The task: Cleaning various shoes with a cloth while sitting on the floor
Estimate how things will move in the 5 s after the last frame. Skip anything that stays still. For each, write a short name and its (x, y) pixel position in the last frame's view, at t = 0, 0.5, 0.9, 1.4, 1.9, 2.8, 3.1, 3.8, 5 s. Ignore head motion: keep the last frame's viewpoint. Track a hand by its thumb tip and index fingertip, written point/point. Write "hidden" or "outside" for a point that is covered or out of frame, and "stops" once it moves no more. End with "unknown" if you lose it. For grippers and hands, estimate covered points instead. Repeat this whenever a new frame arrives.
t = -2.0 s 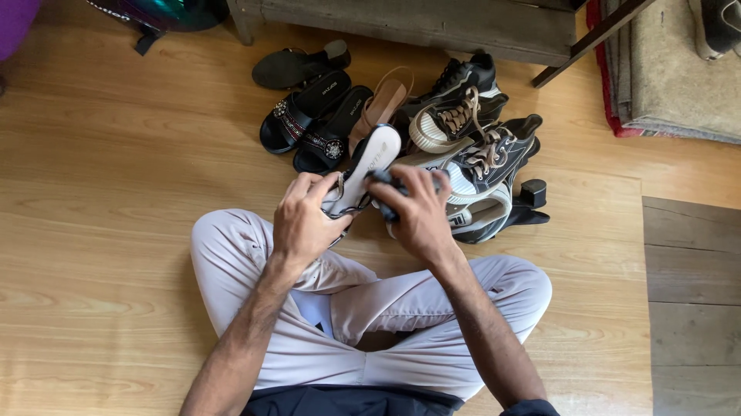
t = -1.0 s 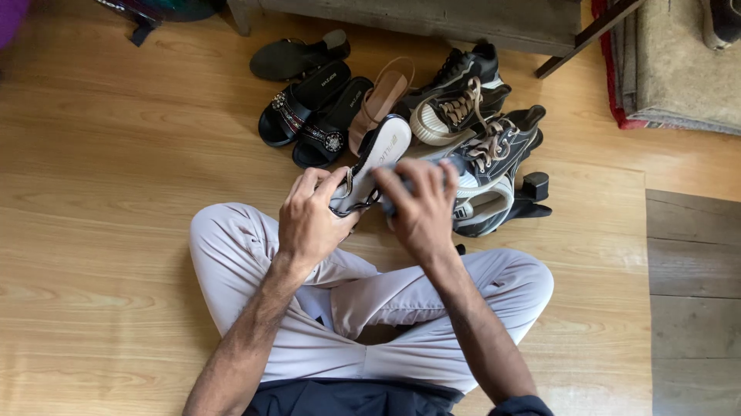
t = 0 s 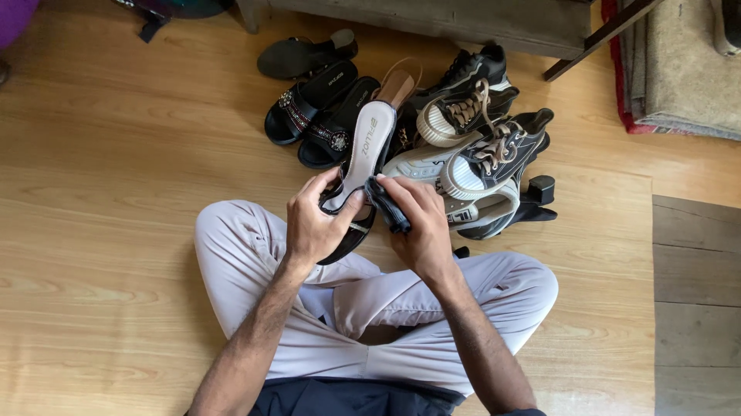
black strappy heeled sandal with pale insole: (362, 176) (383, 195) (390, 197) (410, 176) (466, 163) (468, 164) (466, 168) (469, 172) (468, 179)
dark grey folded cloth: (391, 208) (424, 207) (433, 212) (451, 206) (498, 198) (505, 152) (493, 145) (534, 159) (527, 186)
left hand: (363, 194)/(344, 168) (365, 225)/(367, 183) (366, 220)/(368, 159) (391, 201)/(384, 150) (438, 176)/(435, 124) (413, 167)/(434, 130) (415, 166)/(437, 132) (408, 169)/(427, 143) (412, 181)/(425, 147)
right hand: (388, 206)/(382, 175) (414, 200)/(414, 175) (425, 194)/(430, 178) (451, 188)/(460, 178) (502, 178)/(514, 168) (483, 178)/(472, 160) (475, 182)/(453, 156) (522, 191)/(496, 182) (491, 195)/(480, 179)

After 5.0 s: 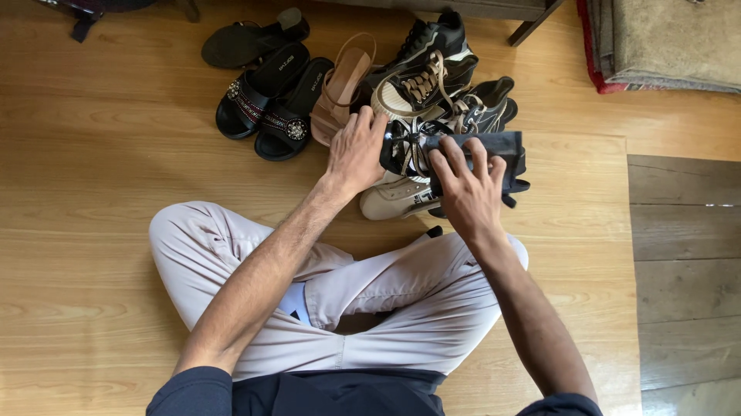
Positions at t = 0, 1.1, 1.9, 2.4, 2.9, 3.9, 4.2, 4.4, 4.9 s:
black strappy heeled sandal with pale insole: (431, 155) (310, 147) (266, 120) (265, 115) (259, 113) (324, 146) (348, 183) (354, 171) (396, 158)
dark grey folded cloth: (484, 157) (406, 152) (343, 209) (346, 195) (330, 209) (380, 146) (382, 148) (408, 130) (475, 136)
left hand: (374, 162)/(382, 125) (306, 137)/(305, 114) (285, 138)/(256, 97) (276, 128)/(243, 96) (235, 119)/(224, 101) (291, 139)/(299, 119) (344, 173)/(354, 149) (361, 189)/(354, 161) (381, 181)/(395, 165)
right hand: (450, 170)/(436, 154) (400, 149)/(386, 135) (319, 180)/(327, 166) (325, 164)/(332, 151) (307, 180)/(310, 164) (370, 138)/(355, 126) (378, 144)/(372, 126) (402, 129)/(405, 108) (470, 150)/(478, 133)

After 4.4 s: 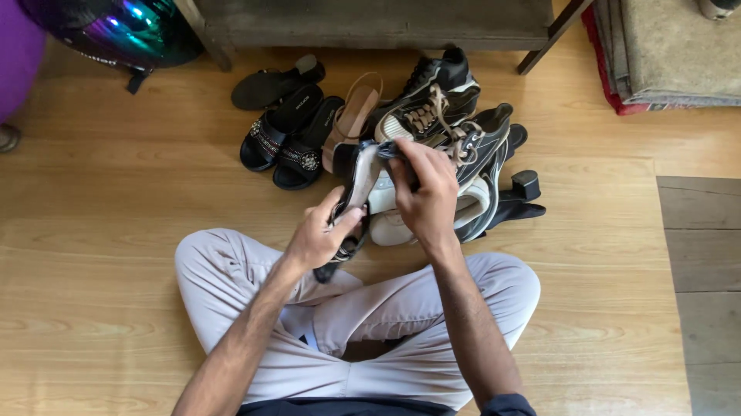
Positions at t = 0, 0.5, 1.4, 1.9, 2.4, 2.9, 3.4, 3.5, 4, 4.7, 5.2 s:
black strappy heeled sandal with pale insole: (357, 199) (394, 186) (423, 180) (302, 198) (276, 167) (380, 135) (397, 122) (391, 122) (293, 113) (258, 112) (246, 119)
dark grey folded cloth: (399, 159) (460, 163) (500, 162) (348, 163) (360, 155) (453, 153) (482, 165) (479, 160) (392, 142) (337, 158) (342, 149)
left hand: (362, 215)/(357, 190) (380, 208)/(393, 192) (416, 187)/(432, 180) (293, 222)/(299, 204) (273, 190)/(282, 171) (383, 122)/(378, 99) (382, 101)/(418, 109) (387, 93)/(406, 101) (276, 71)/(287, 77) (230, 90)/(241, 92) (228, 99)/(232, 93)
right hand: (395, 158)/(395, 139) (458, 176)/(462, 160) (499, 177)/(504, 157) (359, 165)/(349, 139) (394, 143)/(403, 120) (493, 155)/(498, 140) (511, 158)/(526, 142) (494, 153)/(512, 135) (391, 153)/(388, 129) (330, 197)/(304, 182) (341, 183)/(307, 177)

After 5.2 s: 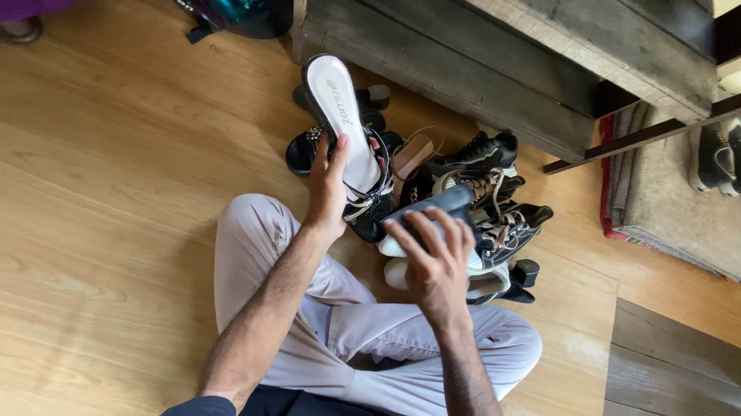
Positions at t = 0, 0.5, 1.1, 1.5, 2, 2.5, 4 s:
black strappy heeled sandal with pale insole: (351, 148) (351, 145) (360, 150) (365, 151) (369, 160) (389, 188) (412, 228)
dark grey folded cloth: (431, 211) (436, 214) (443, 220) (440, 223) (455, 224) (479, 229) (451, 235)
left hand: (353, 130)/(341, 114) (354, 135)/(347, 116) (354, 145)/(358, 130) (357, 147)/(359, 132) (365, 154)/(370, 138) (369, 177)/(405, 177) (415, 203)/(428, 212)
right hand: (417, 240)/(389, 224) (420, 247)/(388, 228) (425, 252)/(394, 232) (420, 258)/(391, 240) (439, 250)/(411, 229) (467, 235)/(469, 212) (435, 238)/(436, 223)

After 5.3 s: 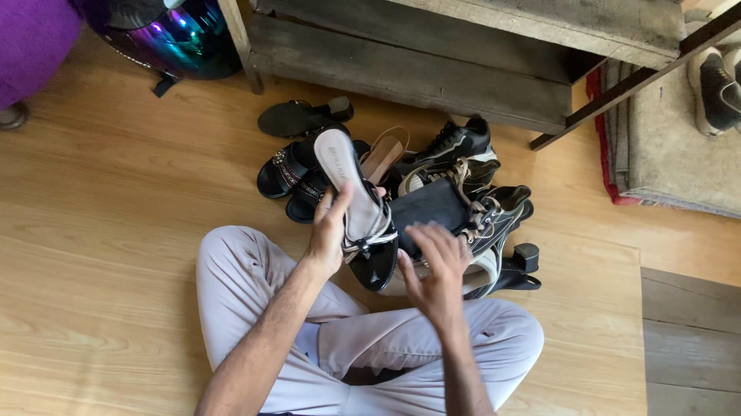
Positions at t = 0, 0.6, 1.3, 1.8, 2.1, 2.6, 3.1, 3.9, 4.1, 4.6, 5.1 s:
black strappy heeled sandal with pale insole: (357, 208) (366, 202) (349, 205) (323, 201) (298, 198) (246, 200) (210, 204) (271, 192) (287, 179) (326, 189) (335, 211)
dark grey folded cloth: (428, 213) (428, 213) (428, 213) (428, 213) (428, 213) (428, 213) (428, 213) (428, 213) (428, 213) (428, 213) (429, 198)
left hand: (352, 183)/(360, 176) (342, 184)/(360, 198) (295, 176)/(315, 188) (258, 186)/(300, 199) (229, 191)/(272, 202) (169, 199)/(226, 207) (132, 207)/(182, 211) (218, 196)/(226, 185) (282, 194)/(278, 172) (327, 193)/(322, 169) (337, 201)/(347, 186)
right hand: (400, 253)/(406, 229) (413, 244)/(417, 237) (409, 231)/(417, 220) (388, 217)/(402, 220) (359, 210)/(378, 217) (307, 209)/(330, 208) (273, 209)/(298, 208) (341, 208)/(350, 207) (347, 211)/(353, 209) (384, 237)/(402, 201) (436, 215)/(426, 199)

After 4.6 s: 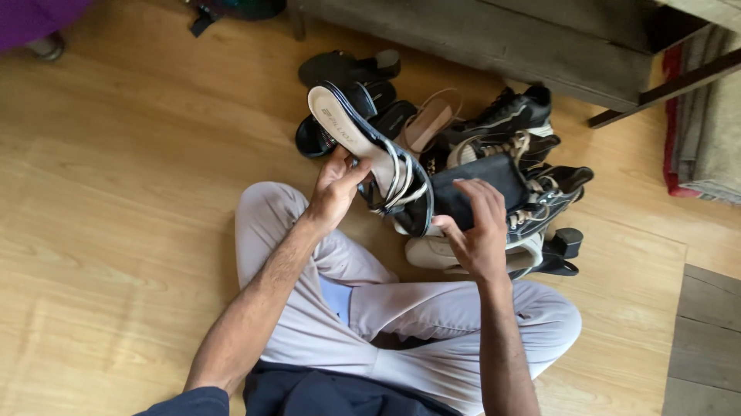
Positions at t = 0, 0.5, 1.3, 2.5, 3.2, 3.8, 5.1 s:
black strappy heeled sandal with pale insole: (373, 158) (383, 184) (418, 206) (428, 174) (445, 178) (441, 187) outside
dark grey folded cloth: (477, 192) (483, 177) (494, 177) (511, 163) (530, 169) (554, 163) (609, 183)
left hand: (375, 162)/(370, 136) (387, 173)/(398, 157) (419, 212)/(411, 208) (407, 194)/(418, 175) (423, 202)/(432, 183) (431, 194)/(439, 173) outside
right hand: (431, 215)/(455, 179) (488, 197)/(481, 179) (468, 216)/(443, 193) (490, 195)/(472, 162) (511, 192)/(508, 158) (533, 187)/(535, 153) (674, 167)/outside

